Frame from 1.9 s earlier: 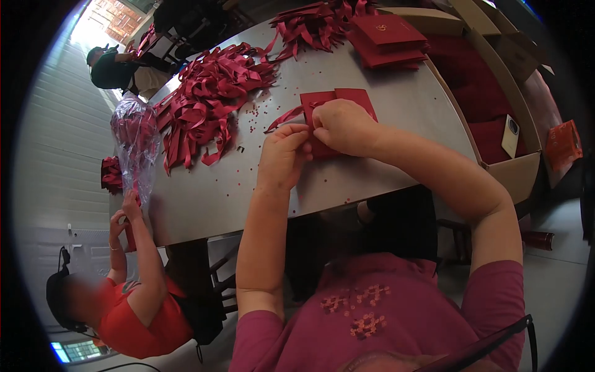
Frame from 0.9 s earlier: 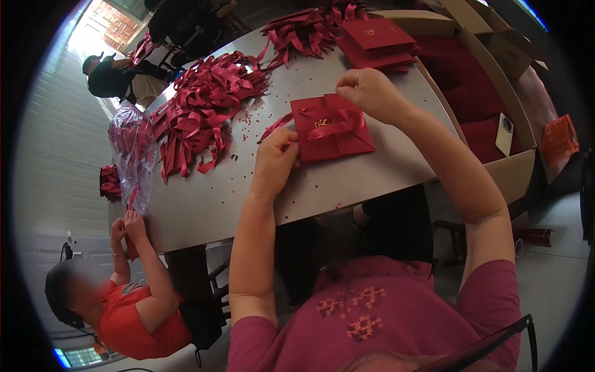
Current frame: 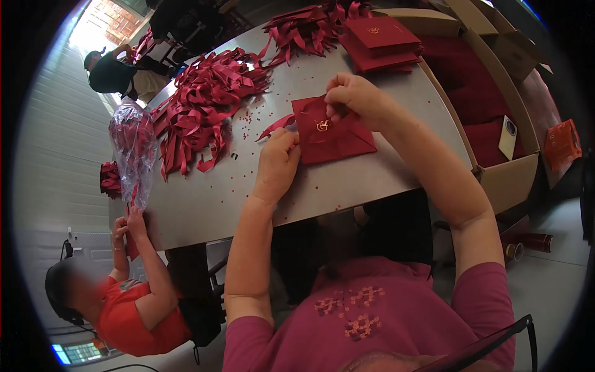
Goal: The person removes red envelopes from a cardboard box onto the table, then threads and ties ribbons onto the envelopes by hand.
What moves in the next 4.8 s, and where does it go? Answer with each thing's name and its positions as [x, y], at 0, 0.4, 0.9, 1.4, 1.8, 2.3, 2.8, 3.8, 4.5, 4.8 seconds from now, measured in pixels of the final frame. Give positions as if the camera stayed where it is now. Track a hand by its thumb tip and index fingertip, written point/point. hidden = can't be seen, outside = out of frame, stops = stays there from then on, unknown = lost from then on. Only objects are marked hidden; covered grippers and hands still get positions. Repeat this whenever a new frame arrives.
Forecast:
red satin ribbon: [323, 115] [316, 115] [312, 114] [311, 110] [303, 115] [295, 130] [295, 126] [298, 127] [307, 108] [307, 107]
left hand: [298, 148]/[297, 143] [287, 153]/[287, 149] [280, 132]/[278, 131] [276, 135]/[274, 134] [267, 141]/[265, 140] [245, 150]/[243, 148] [247, 150]/[247, 149] [294, 136]/[290, 135] [300, 124]/[307, 110] [298, 128]/[308, 111]
right hand: [324, 103]/[327, 100] [332, 90]/[329, 95] [327, 102]/[318, 98] [328, 93]/[320, 98] [337, 80]/[320, 96] [333, 82]/[318, 98] [308, 140]/[302, 138] [314, 137]/[310, 132] [314, 119]/[319, 110] [311, 119]/[319, 108]

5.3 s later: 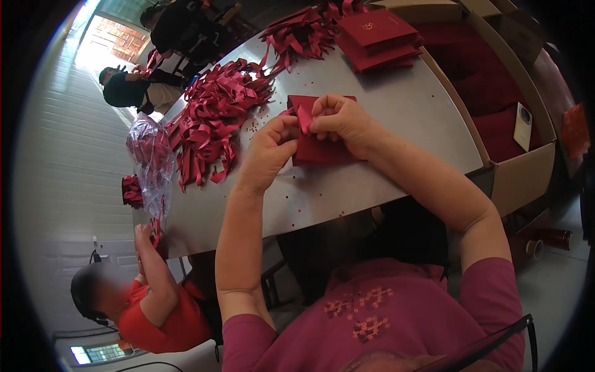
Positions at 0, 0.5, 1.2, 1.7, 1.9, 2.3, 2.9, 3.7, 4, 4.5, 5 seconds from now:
red paper envelope with gold logo: [325, 131] [321, 131] [321, 136] [323, 138] [322, 140] [321, 141] [321, 141] [319, 143] [315, 142] [267, 55] [285, 19]
red satin ribbon: [303, 120] [299, 117] [299, 124] [293, 141] [292, 142] [293, 145] [293, 145] [288, 174] [286, 186] [286, 85] [287, 43]
left hand: [297, 144]/[304, 126] [293, 137]/[299, 132] [295, 146]/[298, 139] [282, 162]/[284, 160] [281, 166]/[284, 164] [283, 145]/[278, 122] [282, 154]/[280, 141] [301, 138]/[289, 112] [295, 131]/[296, 133] [247, 109]/[269, 112] [257, 112]/[274, 118]
right hand: [311, 126]/[315, 114] [309, 124]/[313, 116] [309, 143]/[308, 132] [311, 147]/[310, 138] [310, 147]/[309, 138] [308, 147]/[308, 143] [307, 148]/[310, 146] [319, 100]/[314, 120] [305, 125]/[311, 117] [290, 66]/[279, 49] [289, 29]/[293, 26]

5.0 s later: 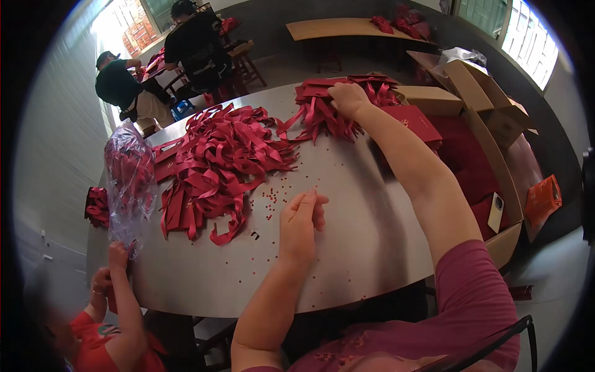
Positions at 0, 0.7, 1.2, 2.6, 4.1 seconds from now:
red paper envelope with gold logo: [412, 124] [409, 134] [376, 199] [351, 215] [351, 221]
red satin ribbon: hidden hidden hidden [451, 159] [406, 218]
left hand: [311, 191]/[325, 202] [310, 191]/[317, 197] [331, 194]/[336, 196] [330, 212]/[325, 205] [324, 199]/[327, 195]
right hand: [331, 99]/[333, 97] [407, 160]/[415, 138] [373, 235]/[375, 221] [457, 98]/[452, 100] [346, 211]/[344, 207]

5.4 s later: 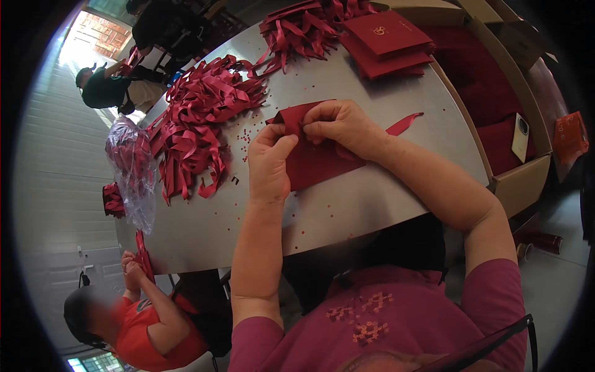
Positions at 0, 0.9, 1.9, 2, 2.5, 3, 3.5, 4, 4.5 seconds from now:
red paper envelope with gold logo: [319, 144] [315, 146] [319, 135] [319, 136] [318, 138] [322, 139] [321, 143] [322, 136] [331, 142]
red satin ribbon: [390, 131] [377, 142] [368, 129] [373, 128] [342, 127] [291, 138] [317, 143] [320, 131] [325, 90]
left hand: [292, 136]/[290, 126] [273, 122]/[283, 121] [284, 128]/[289, 118] [287, 129]/[292, 118] [288, 133]/[292, 128] [249, 152]/[251, 153] [247, 137]/[250, 144] [302, 148]/[291, 147] [299, 142]/[299, 137]
right hand: [309, 129]/[305, 127] [299, 133]/[301, 132] [303, 121]/[300, 116] [306, 123]/[301, 119] [315, 161]/[286, 103] [320, 175]/[294, 110] [371, 118]/[360, 117] [390, 135]/[377, 120] [373, 48]/[362, 38]

